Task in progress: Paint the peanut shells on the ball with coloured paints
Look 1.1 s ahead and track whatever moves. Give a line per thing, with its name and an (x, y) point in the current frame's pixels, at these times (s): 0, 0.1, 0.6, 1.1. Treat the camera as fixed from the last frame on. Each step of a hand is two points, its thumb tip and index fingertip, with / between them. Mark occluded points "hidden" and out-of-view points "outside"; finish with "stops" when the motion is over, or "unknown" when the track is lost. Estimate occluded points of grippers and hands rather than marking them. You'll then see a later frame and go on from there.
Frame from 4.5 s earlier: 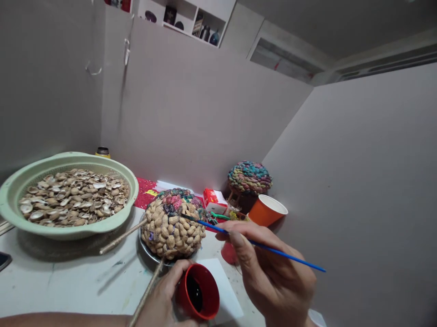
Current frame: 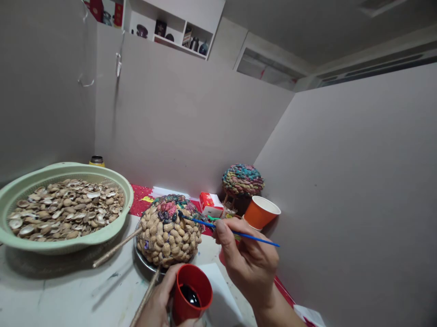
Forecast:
blue paintbrush: (229, 231) (230, 235) (224, 230) (233, 245)
right hand: (218, 226)/(213, 232) (218, 229)/(214, 237) (213, 225)/(208, 230) (217, 237)/(214, 243)

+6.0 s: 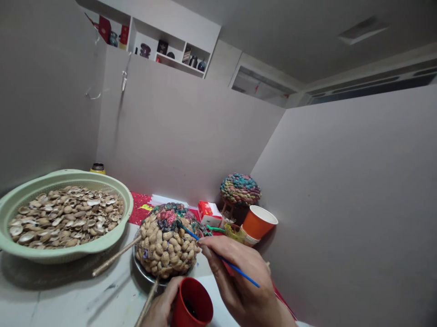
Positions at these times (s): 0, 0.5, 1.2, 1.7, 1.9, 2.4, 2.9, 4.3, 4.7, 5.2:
blue paintbrush: (218, 255) (220, 254) (221, 258) (219, 255) (222, 262) (221, 260) (221, 258) (226, 225) (235, 224) (258, 232)
right hand: (210, 254)/(199, 249) (212, 252)/(203, 247) (211, 255)/(200, 251) (211, 251)/(202, 249) (213, 259)/(202, 256) (211, 256)/(200, 253) (213, 256)/(203, 252) (222, 219)/(217, 223) (230, 218)/(224, 223) (246, 228)/(243, 229)

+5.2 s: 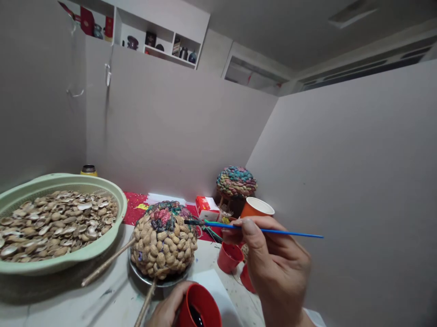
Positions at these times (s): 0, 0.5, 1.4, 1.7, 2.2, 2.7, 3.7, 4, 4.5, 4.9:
blue paintbrush: (253, 229) (267, 228) (313, 244) (315, 267) (283, 259) (287, 260) (369, 280) (367, 284) (372, 286) (385, 290)
red cup of dark paint: (193, 310) (191, 314) (191, 325) (192, 319) (191, 317) (191, 314) (240, 288) (244, 292) (246, 289) (252, 278)
red paint cup with wooden stick: (247, 279) (247, 279) (247, 279) (247, 279) (253, 269) (257, 269) (298, 274) (298, 278) (301, 280) (307, 281)
right hand: (240, 225)/(238, 227) (252, 219)/(248, 221) (302, 241)/(287, 235) (286, 279)/(296, 256) (256, 265)/(271, 247) (261, 264)/(276, 247) (311, 278)/(344, 256) (313, 281)/(341, 258) (316, 283)/(344, 261) (324, 287)/(359, 264)

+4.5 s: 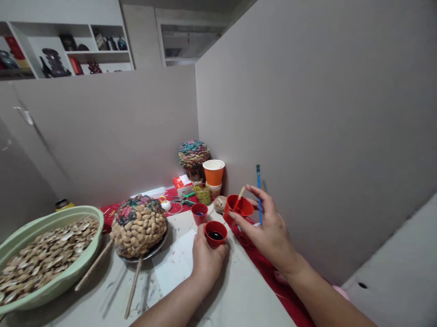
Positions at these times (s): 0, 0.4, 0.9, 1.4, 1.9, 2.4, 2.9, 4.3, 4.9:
blue paintbrush: (259, 195) (264, 195) (266, 192) (245, 204) (226, 229) (220, 239) (220, 243) (205, 219) (164, 195)
red cup of dark paint: (216, 235) (220, 225) (223, 219) (220, 224) stops
red paint cup with wooden stick: (238, 211) (242, 209) (245, 207) (229, 222) (211, 248) (181, 257) (181, 254) (176, 251) (180, 253)
left hand: (224, 244)/(217, 229) (229, 232)/(220, 218) (232, 226)/(223, 213) unknown
right hand: (233, 210)/(246, 187) (236, 210)/(251, 185) (239, 209)/(253, 184) (227, 228)/(234, 195) (215, 260)/(212, 220) (219, 247)/(203, 233) (212, 241)/(205, 246) (204, 207)/(209, 216) (160, 188)/(167, 193)

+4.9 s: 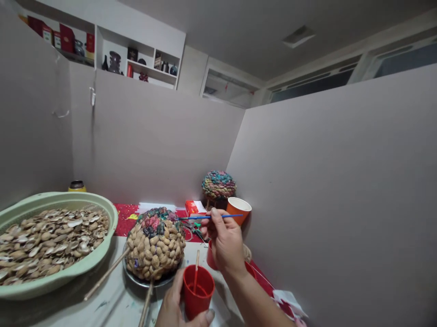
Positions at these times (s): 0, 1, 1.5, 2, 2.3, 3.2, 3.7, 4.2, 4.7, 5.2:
blue paintbrush: (210, 217) (206, 224) (213, 230) (206, 232) (212, 231) (212, 233) (209, 239) (209, 238) (205, 247) (207, 250)
left hand: (205, 313)/(194, 269) (204, 314)/(200, 276) (203, 315)/(198, 273) (207, 316)/(200, 276) (205, 318)/(202, 282) stops
right hand: (212, 210)/(210, 216) (210, 218)/(204, 223) (208, 225)/(201, 231) (203, 230)/(196, 231) (210, 228)/(203, 230) (209, 229)/(201, 232) (206, 235)/(200, 242) (204, 235)/(196, 236) (202, 247)/(194, 247) (203, 252)/(194, 250)

